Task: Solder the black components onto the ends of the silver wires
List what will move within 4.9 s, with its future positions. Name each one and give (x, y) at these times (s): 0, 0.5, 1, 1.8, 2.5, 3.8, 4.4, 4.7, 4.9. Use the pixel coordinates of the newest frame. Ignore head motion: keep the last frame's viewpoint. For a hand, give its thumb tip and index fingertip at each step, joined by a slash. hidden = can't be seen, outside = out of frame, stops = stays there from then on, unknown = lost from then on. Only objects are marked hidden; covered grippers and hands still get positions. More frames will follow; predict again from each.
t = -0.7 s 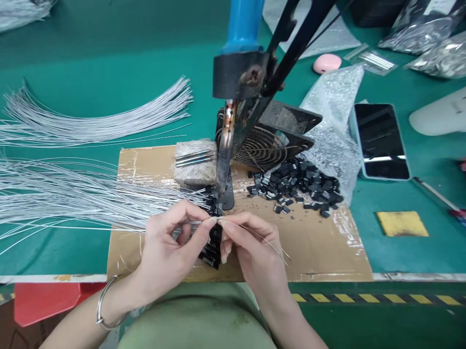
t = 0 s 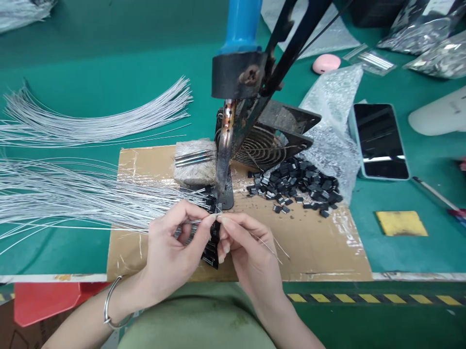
thin solder wire: (255, 237) (335, 256) (328, 255) (277, 235) (268, 235) (260, 240) stops
silver wire lead: (195, 222) (193, 215) (192, 216) (194, 217) (195, 217) (194, 202) stops
small black component: (277, 208) (277, 208) (283, 207) (229, 213) (222, 214) (221, 197) stops
left hand: (209, 217)/(208, 228) (203, 214)/(206, 216) (205, 215)/(208, 221) (210, 215)/(210, 221) (214, 216)/(213, 224) (214, 199)/(211, 206) stops
right hand: (224, 220)/(220, 223) (286, 211)/(285, 207) (288, 213)/(290, 208) (234, 210)/(233, 211) (225, 213)/(225, 213) (237, 217)/(242, 231) stops

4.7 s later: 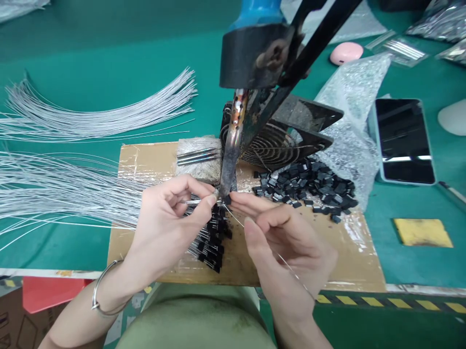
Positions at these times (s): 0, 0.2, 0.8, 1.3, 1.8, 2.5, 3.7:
right hand: (244, 220)/(248, 239) (244, 221)/(248, 239) (242, 220)/(247, 238) (242, 220)/(247, 238) (241, 220)/(245, 237) (240, 221)/(245, 237) (235, 223)/(241, 238)

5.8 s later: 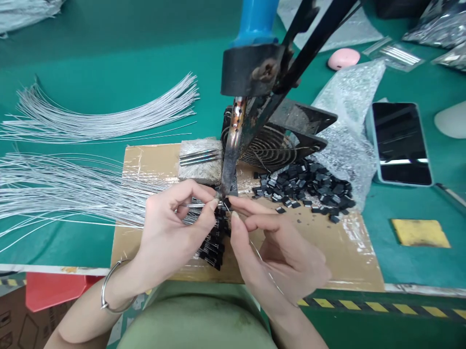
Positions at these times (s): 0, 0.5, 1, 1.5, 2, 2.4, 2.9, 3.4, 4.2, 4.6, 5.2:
thin solder wire: (258, 255) (257, 255) (258, 255) (259, 252) (259, 252) (260, 253) (383, 244) (358, 244) (366, 267) (363, 272) (360, 270)
silver wire lead: (197, 206) (197, 206) (197, 206) (197, 206) (197, 206) (196, 207) (186, 206) (165, 198) hidden hidden hidden
small black component: (225, 203) (225, 202) (224, 203) (225, 203) (225, 203) (224, 205) (211, 204) hidden hidden hidden hidden
silver wire lead: hidden hidden hidden hidden hidden hidden hidden hidden (160, 156) (162, 168) (165, 165)
left hand: (215, 203)/(217, 210) (210, 203)/(218, 213) (209, 204)/(216, 215) (214, 204)/(217, 213) (214, 204)/(218, 213) (215, 205)/(216, 213) (203, 205)/(203, 212) (179, 196)/(186, 197) (136, 127)/(142, 123) (143, 156)/(145, 161) (155, 164)/(152, 166)
right hand: (230, 222)/(235, 231) (231, 219)/(235, 227) (230, 220)/(236, 230) (231, 219)/(235, 227) (231, 218)/(235, 226) (232, 221)/(234, 230) (407, 226)/(339, 197) (383, 225)/(317, 206) (380, 218)/(308, 212) (368, 221)/(308, 217) (354, 218)/(306, 220)

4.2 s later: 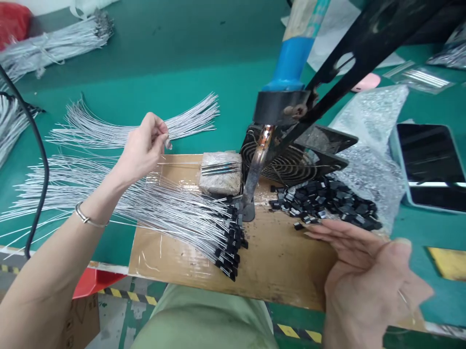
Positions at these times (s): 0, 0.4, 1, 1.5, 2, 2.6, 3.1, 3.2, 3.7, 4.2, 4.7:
thin solder wire: (399, 293) (396, 298) (392, 295) (309, 280) (280, 279) (277, 270) (276, 267) (277, 264) (290, 264) (277, 255) (278, 251)
silver wire lead: (182, 164) (182, 174) (185, 172) (177, 188) (208, 222) (207, 241) (215, 242) (215, 237) (216, 228) stops
left hand: (164, 137)/(169, 134) (168, 163)/(168, 167) (177, 170)/(173, 172) (162, 175)/(158, 176) (196, 225)/(191, 234) (202, 240)/(188, 256) (237, 246)/(224, 259) (236, 238)/(224, 249) (231, 227)/(226, 241) (233, 225)/(230, 234) (230, 227)/(227, 237)
right hand: (413, 240)/(331, 229) (400, 243)/(330, 234) (384, 239)/(328, 237) (338, 243)/(310, 245) (232, 244)/(233, 258) (239, 248)/(240, 262) (241, 246)/(241, 261) (244, 238)/(239, 250) (260, 231)/(243, 234) (246, 232)/(239, 227) (245, 232)/(239, 232)

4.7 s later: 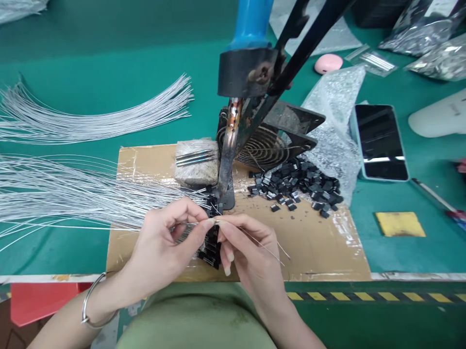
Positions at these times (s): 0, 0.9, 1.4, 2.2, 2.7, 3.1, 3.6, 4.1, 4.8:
thin solder wire: (254, 238) (254, 240) (254, 240) (255, 240) (258, 236) (259, 239) (297, 249) (313, 255) (280, 245)
small black component: (275, 208) (275, 208) (275, 208) (275, 208) (275, 208) (275, 208) (275, 208) (275, 207) (224, 215)
left hand: (209, 220)/(206, 230) (206, 222)/(206, 234) (209, 219)/(207, 229) (210, 222)/(207, 229) (211, 226)/(209, 234) (210, 222)/(210, 230) (207, 218)/(209, 220) (207, 218)/(208, 224) (214, 217)/(214, 226)
right hand: (222, 224)/(217, 223) (224, 222)/(218, 230) (228, 221)/(218, 221) (225, 224)/(218, 227) (224, 227)/(222, 234) (227, 224)/(222, 228) (266, 216)/(251, 211) (276, 208)/(277, 209) (231, 213)/(228, 211)

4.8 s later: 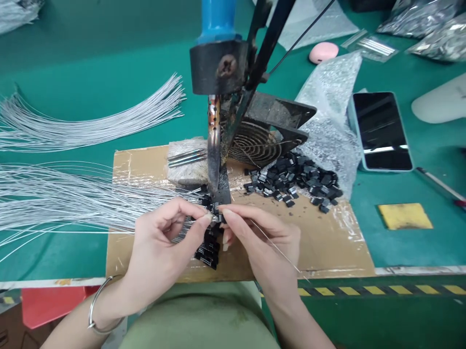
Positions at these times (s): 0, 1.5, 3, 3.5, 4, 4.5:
thin solder wire: (273, 244) (261, 246) (261, 240) (260, 240) stops
silver wire lead: (191, 221) (189, 207) stops
small black component: (218, 215) (215, 202) stops
left hand: (208, 218)/(208, 227) (210, 202)/(208, 209) (208, 196)/(203, 205) (211, 200)/(205, 204) stops
right hand: (224, 213)/(221, 211) (234, 219)/(239, 236) (235, 215)/(241, 235) (234, 212)/(240, 232) (233, 212)/(238, 231) (234, 216)/(238, 233)

